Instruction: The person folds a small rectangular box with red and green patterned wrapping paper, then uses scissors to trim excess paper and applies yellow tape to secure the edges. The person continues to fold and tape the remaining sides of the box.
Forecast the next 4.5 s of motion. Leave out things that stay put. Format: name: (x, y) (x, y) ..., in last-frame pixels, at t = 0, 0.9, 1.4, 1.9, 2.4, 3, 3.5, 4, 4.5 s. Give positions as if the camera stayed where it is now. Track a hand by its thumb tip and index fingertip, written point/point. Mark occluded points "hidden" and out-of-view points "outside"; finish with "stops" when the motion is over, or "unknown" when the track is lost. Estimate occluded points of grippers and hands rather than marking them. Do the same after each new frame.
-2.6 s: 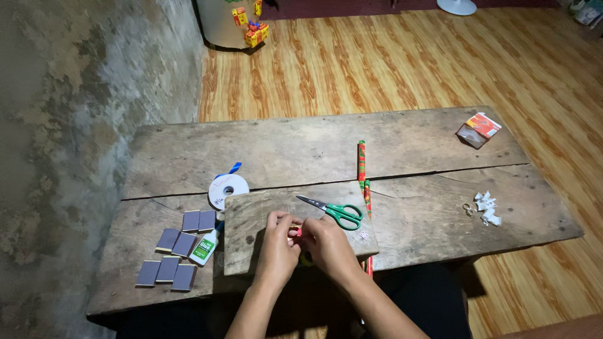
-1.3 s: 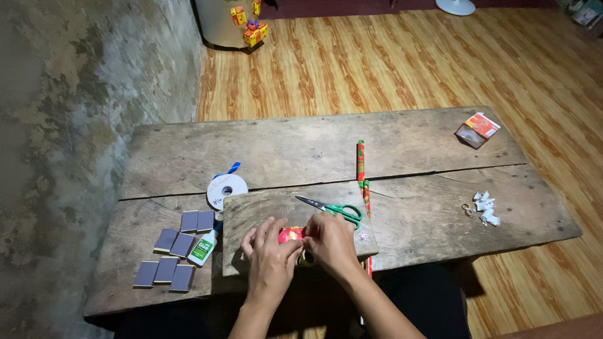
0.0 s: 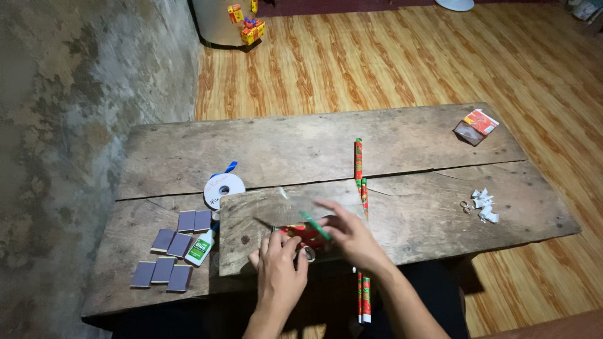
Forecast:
green-handled scissors: (306, 218) (306, 208) (302, 212) (301, 211) (299, 212) (299, 211) (293, 212) (294, 208) (292, 213)
small roll of yellow tape: (307, 254) (302, 250) (295, 254) (295, 252) (293, 255) (297, 261) stops
left hand: (304, 254)/(299, 240) (311, 254)/(300, 248) (302, 257)/(290, 246) (305, 256)/(287, 240) (301, 256)/(285, 240) (306, 262)/(294, 249) (304, 262)/(295, 251) stops
right hand: (325, 232)/(316, 204) (316, 233)/(305, 199) (311, 240)/(302, 205) (310, 240)/(302, 205) (310, 240)/(301, 206) (310, 239)/(300, 207) (307, 237)/(296, 207) (307, 232)/(295, 201) (306, 239)/(294, 208)

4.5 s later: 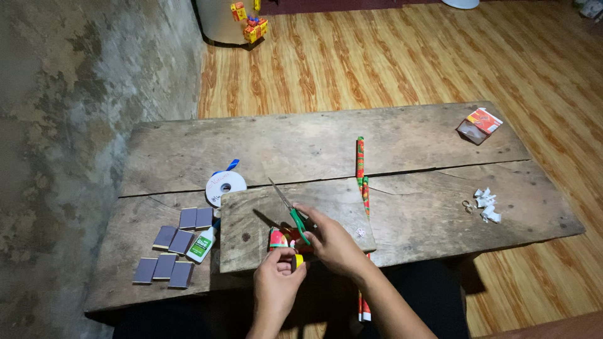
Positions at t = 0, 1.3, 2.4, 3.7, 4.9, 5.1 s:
green-handled scissors: (292, 211) (346, 258) (330, 256) (319, 216) stops
small roll of yellow tape: (297, 262) (297, 260) (298, 261) (295, 262) (277, 255) (284, 252)
left hand: (304, 264)/(295, 254) (306, 268)/(295, 244) (306, 270)/(296, 244) (304, 271)/(296, 243) (287, 261)/(267, 231) (294, 262)/(272, 227)
right hand: (306, 237)/(294, 206) (365, 266)/(352, 266) (353, 264)/(341, 262) (309, 244)/(308, 237) (294, 257)/(291, 236) (292, 242)/(290, 237)

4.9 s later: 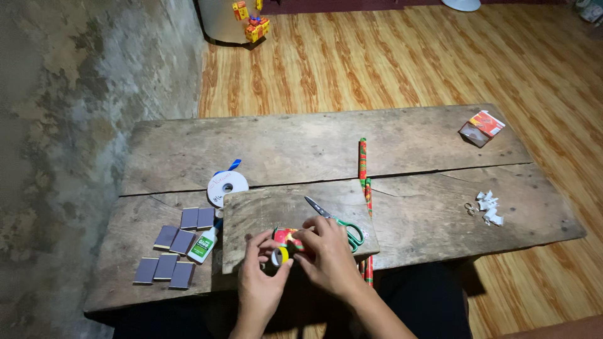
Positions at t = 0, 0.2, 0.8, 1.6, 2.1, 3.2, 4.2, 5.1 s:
small box wrapped in red and green paper: (293, 237) (290, 235) (293, 235) (283, 236) (302, 242) (299, 243) (300, 244) (313, 245)
small roll of yellow tape: (280, 256) (288, 253) (292, 254) (269, 257) (243, 253) (248, 250) stops
left hand: (290, 262)/(270, 231) (297, 263)/(276, 228) (302, 266)/(282, 228) (281, 255)/(272, 244) (255, 240)/(250, 240) (249, 248)/(236, 217) (290, 235)/(282, 224) (301, 242)/(292, 224)
right hand: (297, 258)/(295, 237) (296, 243)/(293, 238) (302, 251)/(303, 247) (282, 237)/(286, 235) (271, 234)/(268, 228) (320, 229)/(311, 218) (308, 243)/(312, 219) (323, 237)/(334, 230)

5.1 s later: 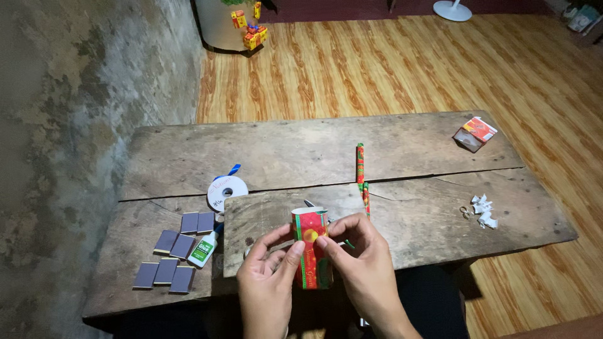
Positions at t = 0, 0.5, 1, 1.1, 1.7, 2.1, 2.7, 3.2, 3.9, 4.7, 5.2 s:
small box wrapped in red and green paper: (312, 248) (306, 248) (302, 248) (301, 248) (301, 249) (297, 250) (305, 255) (306, 250) (305, 250) (301, 251) (301, 255)
left hand: (300, 245)/(292, 227) (288, 234)/(285, 228) (288, 234)/(278, 227) (289, 237)/(278, 229) (287, 240)/(279, 236) (285, 237)/(277, 238) (292, 240)/(280, 237) (293, 237)/(285, 234) (296, 241)/(289, 237) (291, 239)/(284, 236) (290, 239)/(285, 234)
right hand: (322, 240)/(333, 233) (316, 247)/(326, 241) (312, 248)/(323, 242) (312, 249)/(323, 242) (310, 250)/(321, 243) (306, 253)/(314, 246) (316, 237)/(322, 232) (317, 233)/(322, 228) (313, 230)/(320, 229) (306, 242)/(311, 234) (309, 240)/(311, 229)

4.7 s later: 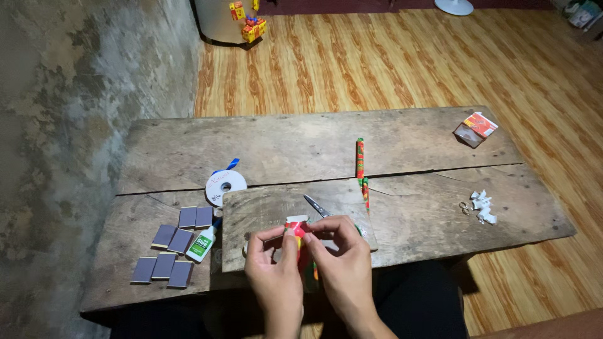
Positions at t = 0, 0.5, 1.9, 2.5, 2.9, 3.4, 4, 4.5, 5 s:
small box wrapped in red and green paper: (301, 247) (301, 250) (319, 242) (314, 242) (313, 244) (303, 237) (312, 224) (313, 225) (317, 237)
left hand: (291, 234)/(284, 231) (290, 234)/(285, 230) (319, 253)/(297, 228) (316, 249)/(305, 223) (314, 245)/(291, 232) (309, 247)/(287, 232) (314, 242)/(302, 218) (315, 238)/(304, 213) (317, 244)/(281, 209)
right hand: (307, 238)/(311, 229) (309, 235)/(311, 224) (331, 228)/(340, 223) (327, 220)/(332, 223) (322, 228)/(334, 214) (316, 239)/(319, 224) (328, 239)/(326, 210) (329, 232)/(327, 209) (330, 218)/(336, 217)

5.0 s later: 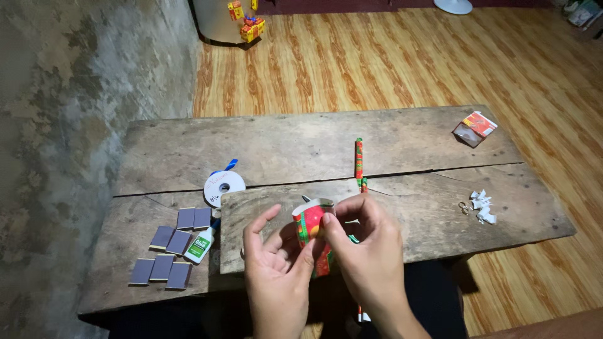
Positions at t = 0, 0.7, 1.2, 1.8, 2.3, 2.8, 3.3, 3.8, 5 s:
small box wrapped in red and green paper: (315, 235) (316, 234) (310, 228) (308, 223) (306, 220) (307, 223) (309, 244) (312, 249) (312, 241)
left hand: (315, 242)/(278, 207) (316, 248)/(300, 216) (311, 251)/(300, 215) (307, 245)/(300, 209) (305, 243)/(293, 199) (306, 240)/(292, 201) (307, 238)/(291, 208) (309, 237)/(306, 225) (312, 240)/(308, 228)
right hand: (327, 216)/(334, 215) (323, 215)/(327, 209) (320, 240)/(313, 225) (308, 249)/(303, 223) (311, 247)/(301, 220) (313, 245)/(303, 222) (318, 241)/(304, 223) (336, 231)/(324, 219) (331, 234)/(322, 222)

